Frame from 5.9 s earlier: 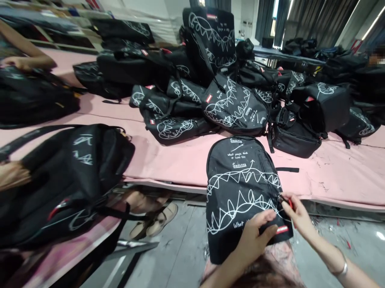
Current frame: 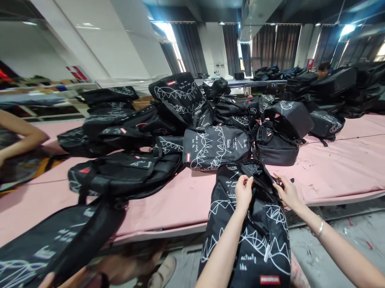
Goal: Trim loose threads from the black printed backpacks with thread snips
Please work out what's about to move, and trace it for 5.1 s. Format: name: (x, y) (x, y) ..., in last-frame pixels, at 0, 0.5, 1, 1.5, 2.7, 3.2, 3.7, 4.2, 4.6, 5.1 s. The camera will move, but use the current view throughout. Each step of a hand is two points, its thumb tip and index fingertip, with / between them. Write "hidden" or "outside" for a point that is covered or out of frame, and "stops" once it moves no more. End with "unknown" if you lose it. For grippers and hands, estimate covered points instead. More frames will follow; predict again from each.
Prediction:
black backpack with white scribble print: (250, 228) (251, 225) (253, 226) (252, 225) (252, 223) (252, 225) (254, 225) (252, 229) (247, 232) (246, 235)
thread snips: (278, 182) (268, 183) (271, 186) (271, 185) (271, 187) (260, 199) (264, 219) (250, 214) (252, 200) (254, 213)
left hand: (253, 178)/(251, 182) (255, 179)/(251, 169) (262, 188)/(260, 178) (260, 187)/(260, 182) (260, 187)/(259, 182) (244, 192)/(247, 187) (235, 196)/(233, 202) (239, 209)/(237, 217) (237, 213)/(237, 222) (236, 214)/(237, 222)
right hand: (275, 184)/(274, 181) (261, 182)/(263, 185) (263, 183)/(267, 188) (265, 187)/(267, 186) (272, 189)/(267, 186) (260, 198)/(254, 198) (267, 217)/(257, 219) (255, 211)/(244, 211) (248, 205)/(248, 199) (255, 215)/(249, 213)

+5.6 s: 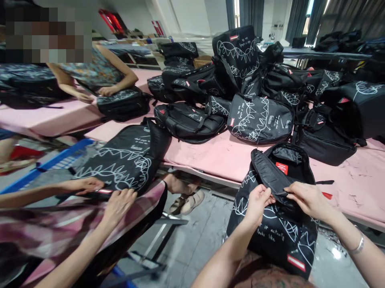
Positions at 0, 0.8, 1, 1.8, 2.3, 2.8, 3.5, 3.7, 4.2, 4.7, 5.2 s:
black backpack with white scribble print: (276, 212) (276, 210) (277, 206) (278, 207) (278, 206) (278, 206) (279, 204) (281, 204) stops
thread snips: (289, 194) (309, 186) (314, 184) (315, 187) (309, 189) (304, 187) hidden hidden hidden hidden hidden
left hand: (273, 189)/(270, 195) (269, 175)/(266, 174) (272, 175)/(268, 178) (289, 181)/(291, 179) (284, 180)/(283, 183) (285, 181)/(284, 184) (246, 179)/(249, 181) (245, 192)/(247, 193) (241, 193)/(243, 188) (247, 195)/(246, 195) (247, 192)/(244, 194)
right hand: (290, 196)/(285, 194) (295, 194)/(297, 197) (305, 185)/(305, 188) (304, 188)/(304, 191) (312, 191)/(306, 187) (306, 187)/(301, 184) (296, 223)/(293, 226) (295, 232)/(301, 242) (298, 243)/(286, 239) (303, 247)/(286, 241) (302, 246)/(285, 241)

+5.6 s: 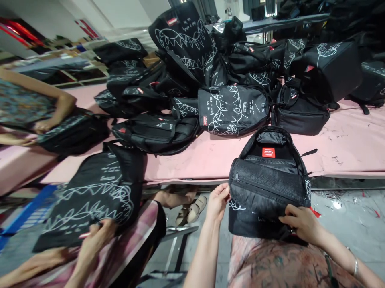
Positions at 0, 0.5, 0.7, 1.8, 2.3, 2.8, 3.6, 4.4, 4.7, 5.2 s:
black backpack with white scribble print: (269, 186) (269, 186) (272, 188) (275, 197) (271, 193) (274, 192) (273, 191) (270, 191) (269, 183) (269, 188)
thread snips: hidden hidden hidden (267, 157) (275, 174) (279, 168) (277, 165) (298, 146) (299, 157) (301, 188)
left hand: (232, 188)/(232, 187) (230, 172)/(228, 168) (257, 161)/(259, 158) (265, 203)/(263, 207) (244, 182)/(240, 178) (258, 182)/(253, 178) (258, 179)/(254, 177) (255, 176)/(252, 176) (250, 169)/(250, 169) (237, 145)/(237, 141)
right hand: (294, 220)/(279, 221) (291, 221)/(278, 220) (292, 224)/(280, 223) (267, 159)/(264, 155) (275, 174)/(276, 176) (278, 169)/(279, 172) (276, 165)/(276, 165) (298, 147)/(299, 141) (303, 166)/(288, 157) (304, 178)/(291, 172)

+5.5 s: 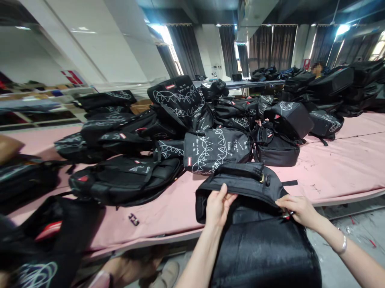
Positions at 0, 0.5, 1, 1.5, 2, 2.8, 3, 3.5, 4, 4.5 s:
black backpack with white scribble print: (259, 228) (261, 235) (264, 232) (259, 240) (258, 242) (263, 236) (262, 239) (268, 240) (265, 246) (264, 245)
thread snips: (286, 214) (284, 186) (274, 192) hidden hidden (268, 221) (266, 227) (278, 218) (273, 243) (269, 251)
left hand: (228, 183)/(229, 184) (241, 204)/(247, 206) (242, 208)/(247, 208) (267, 197)/(262, 191) (273, 192)/(272, 193) (235, 178)/(232, 186) (219, 201)/(217, 214) (239, 213)/(246, 212) (238, 227)/(239, 228) (255, 219)/(258, 211)
right hand: (288, 206)/(277, 205) (279, 186)/(275, 179) (269, 191)/(261, 186) (265, 222)/(256, 219) (271, 224)/(259, 221) (275, 217)/(266, 218) (278, 220)/(269, 221) (280, 212)/(264, 205) (270, 225)/(273, 231) (266, 232)/(268, 237)

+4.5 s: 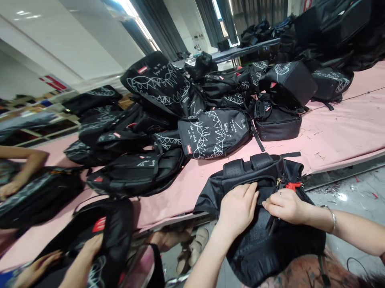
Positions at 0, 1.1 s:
black backpack with white scribble print: (265, 218) (252, 197)
thread snips: (270, 222) (277, 158)
left hand: (254, 196)/(257, 188) (214, 177)/(217, 183)
right hand: (266, 205)/(269, 209) (273, 161)/(275, 164)

